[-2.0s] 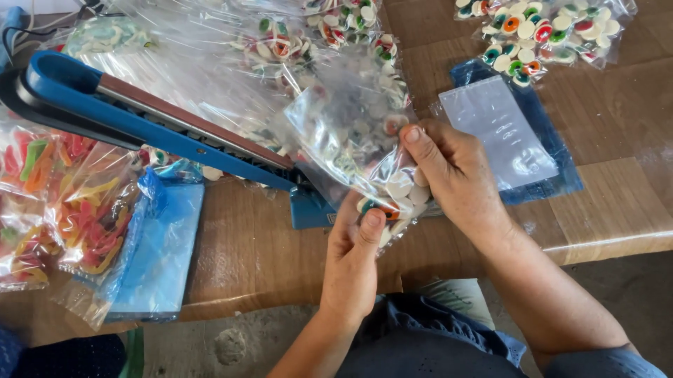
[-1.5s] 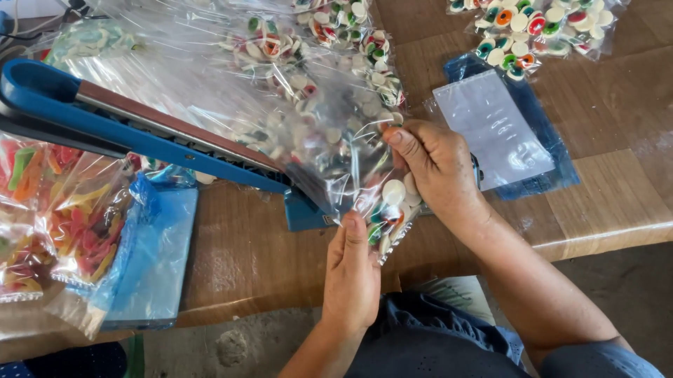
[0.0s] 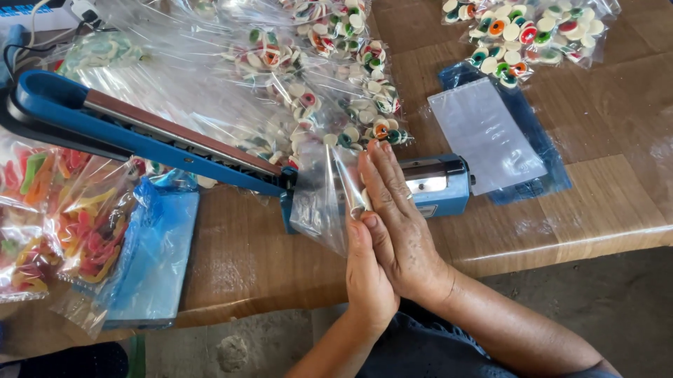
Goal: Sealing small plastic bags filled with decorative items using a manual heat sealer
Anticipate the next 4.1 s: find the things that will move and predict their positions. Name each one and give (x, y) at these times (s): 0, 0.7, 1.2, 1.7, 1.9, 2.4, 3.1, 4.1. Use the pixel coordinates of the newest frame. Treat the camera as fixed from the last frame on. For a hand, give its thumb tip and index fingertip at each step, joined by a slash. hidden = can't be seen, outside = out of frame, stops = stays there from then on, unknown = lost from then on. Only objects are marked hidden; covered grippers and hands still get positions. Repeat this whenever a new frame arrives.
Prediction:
small clear bag of eyeball candies (green, teal and orange): (352, 197) (336, 205) (329, 211) (344, 208) (380, 220) (384, 221) (379, 216) (370, 218)
blue heat sealer arm with black handle: (147, 136) (147, 136) (147, 136) (147, 136) (147, 136) (147, 136) (147, 136) (362, 114)
left hand: (355, 228)/(370, 191) (348, 234)/(357, 194) (338, 232)/(347, 189) (325, 218)/(343, 175) (350, 228)/(390, 190) (371, 244)/(389, 223) (370, 227)/(381, 222) (359, 228)/(379, 224)
right hand: (369, 218)/(366, 161) (359, 226)/(355, 169) (352, 227)/(347, 173) (359, 206)/(355, 153) (371, 144)/(357, 126) (364, 135)/(360, 150) (375, 150)/(384, 149) (497, 65)/(457, 80)

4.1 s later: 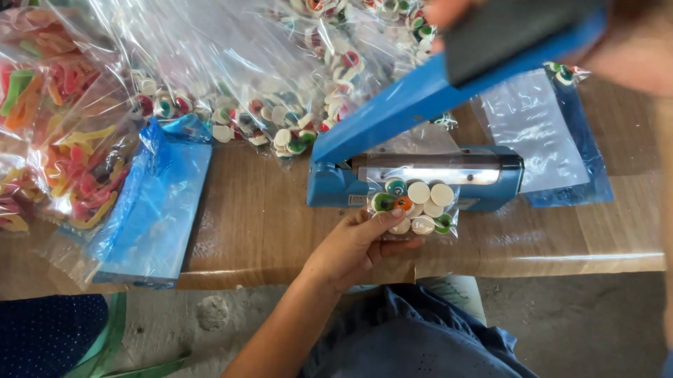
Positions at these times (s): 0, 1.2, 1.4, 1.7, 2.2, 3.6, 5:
blue heat sealer arm with black handle: (442, 84) (417, 148) (417, 151) (415, 156) (412, 151) (411, 163) (449, 128)
left hand: (401, 211)/(417, 209) (399, 212)/(411, 209) (399, 214)/(411, 212) (401, 217)/(411, 211) (405, 217)/(414, 211) (393, 216)/(408, 217) (396, 226)/(418, 217)
right hand: (648, 48)/(571, 60) (458, 165)/(444, 146) (458, 167)/(445, 149) (459, 170)/(445, 152) (457, 168)/(448, 151) (468, 180)/(469, 156) (540, 141)/(477, 96)

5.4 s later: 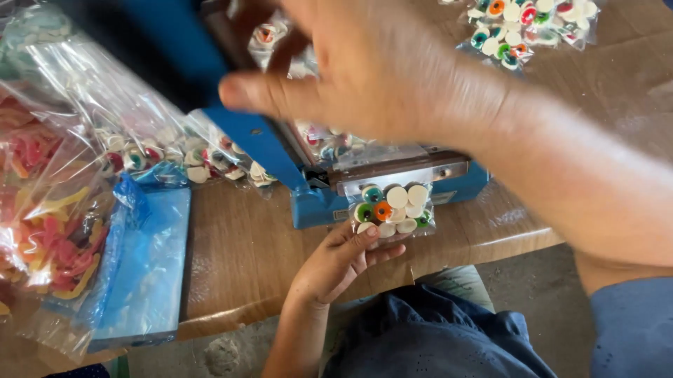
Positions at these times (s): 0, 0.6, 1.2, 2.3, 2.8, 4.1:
small clear bag of eyeball candies (green, teal and orange): (391, 205) (372, 205) (397, 207) (395, 203) (462, 192) hidden
blue heat sealer arm with black handle: (216, 84) (156, 134) stops
clear plastic offcut: hidden hidden hidden (408, 123) (481, 67) hidden
left hand: (375, 230)/(396, 217) (379, 226)/(380, 240) (377, 229)/(396, 219) (378, 230)/(387, 219) (442, 239)/(445, 210) (397, 228)/(424, 214)
right hand: (221, 108)/(187, 6) (347, 210)/(351, 160) (438, 144)/(434, 140) (405, 118)/(383, 117) (493, 207)/(462, 166) (523, 49)/(529, 57)

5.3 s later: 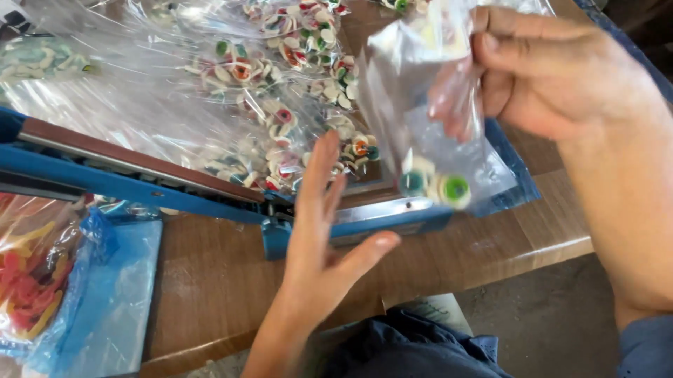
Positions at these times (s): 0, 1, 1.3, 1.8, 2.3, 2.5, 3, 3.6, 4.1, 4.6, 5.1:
small clear bag of eyeball candies (green and teal): (429, 147) (435, 215) (423, 221) (408, 219) (414, 220) (394, 221) (379, 219) (395, 229) (398, 234) (391, 238) (383, 245)
left hand: (391, 244)/(333, 149) (429, 250)/(409, 197) (433, 258)/(421, 229) (409, 260)/(409, 246) (400, 257)/(409, 248) (390, 251)/(376, 215) (372, 237)/(377, 214) (383, 236)/(393, 214) (371, 239)/(397, 221) (396, 264)/(393, 217) (401, 272)/(399, 223)
right hand: (483, 52)/(437, 61) (479, 185)/(454, 189) (470, 187)/(455, 185) (453, 238)/(424, 192) (429, 247)/(426, 217) (410, 247)/(407, 217) (407, 227)/(398, 208) (430, 200)/(422, 201) (416, 235)/(416, 200) (425, 264)/(420, 198) (418, 267)/(410, 203)

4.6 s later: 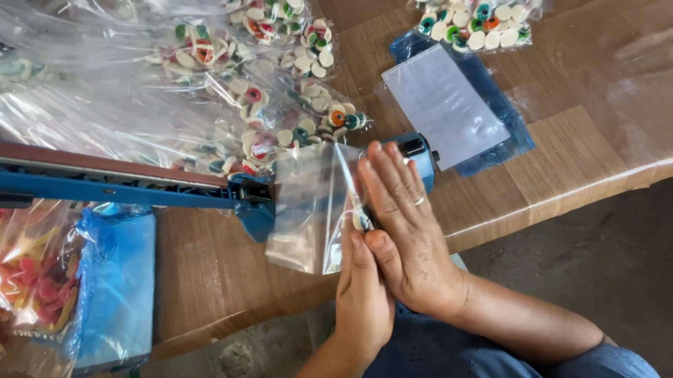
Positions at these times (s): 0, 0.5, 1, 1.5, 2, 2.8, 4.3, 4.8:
small clear bag of eyeball candies (green and teal): (347, 212) (340, 220) (381, 244) (354, 271) (371, 248) (343, 205) (332, 212) (339, 219)
blue heat sealer arm with black handle: (89, 181) (89, 181) (89, 181) (89, 181) (89, 181) (89, 181) hidden (337, 141)
left hand: (355, 238)/(357, 190) (358, 246)/(365, 195) (367, 266)/(404, 232) (360, 289)/(382, 292) (349, 269)/(374, 232) (327, 224)/(354, 217) (316, 215)/(350, 220) (323, 224)/(357, 219)
right hand: (376, 236)/(368, 168) (368, 239)/(358, 175) (399, 178)/(373, 91) (346, 285)/(323, 252) (354, 194)/(347, 192) (291, 151)/(310, 135) unknown

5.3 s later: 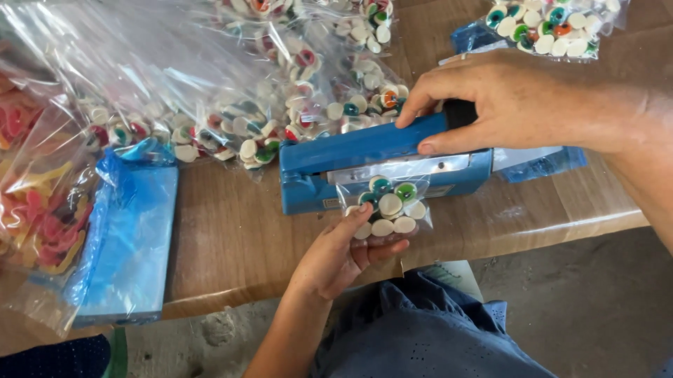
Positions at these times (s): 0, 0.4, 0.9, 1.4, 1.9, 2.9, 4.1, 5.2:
blue heat sealer arm with black handle: (379, 142) (370, 142) (364, 150) (366, 150) (371, 159) (379, 145) hidden (117, 107)
left hand: (372, 205)/(395, 204) (370, 201)/(390, 199) (369, 203)/(389, 200) (377, 216)/(374, 202) (369, 210)/(383, 205) (354, 212)/(377, 200) (352, 215)/(373, 211) (354, 216)/(375, 205)
right hand: (428, 150)/(404, 123) (419, 151)/(397, 122) (420, 156)/(399, 128) (422, 152)/(401, 125) (429, 162)/(408, 133) (430, 129)/(428, 120) unknown

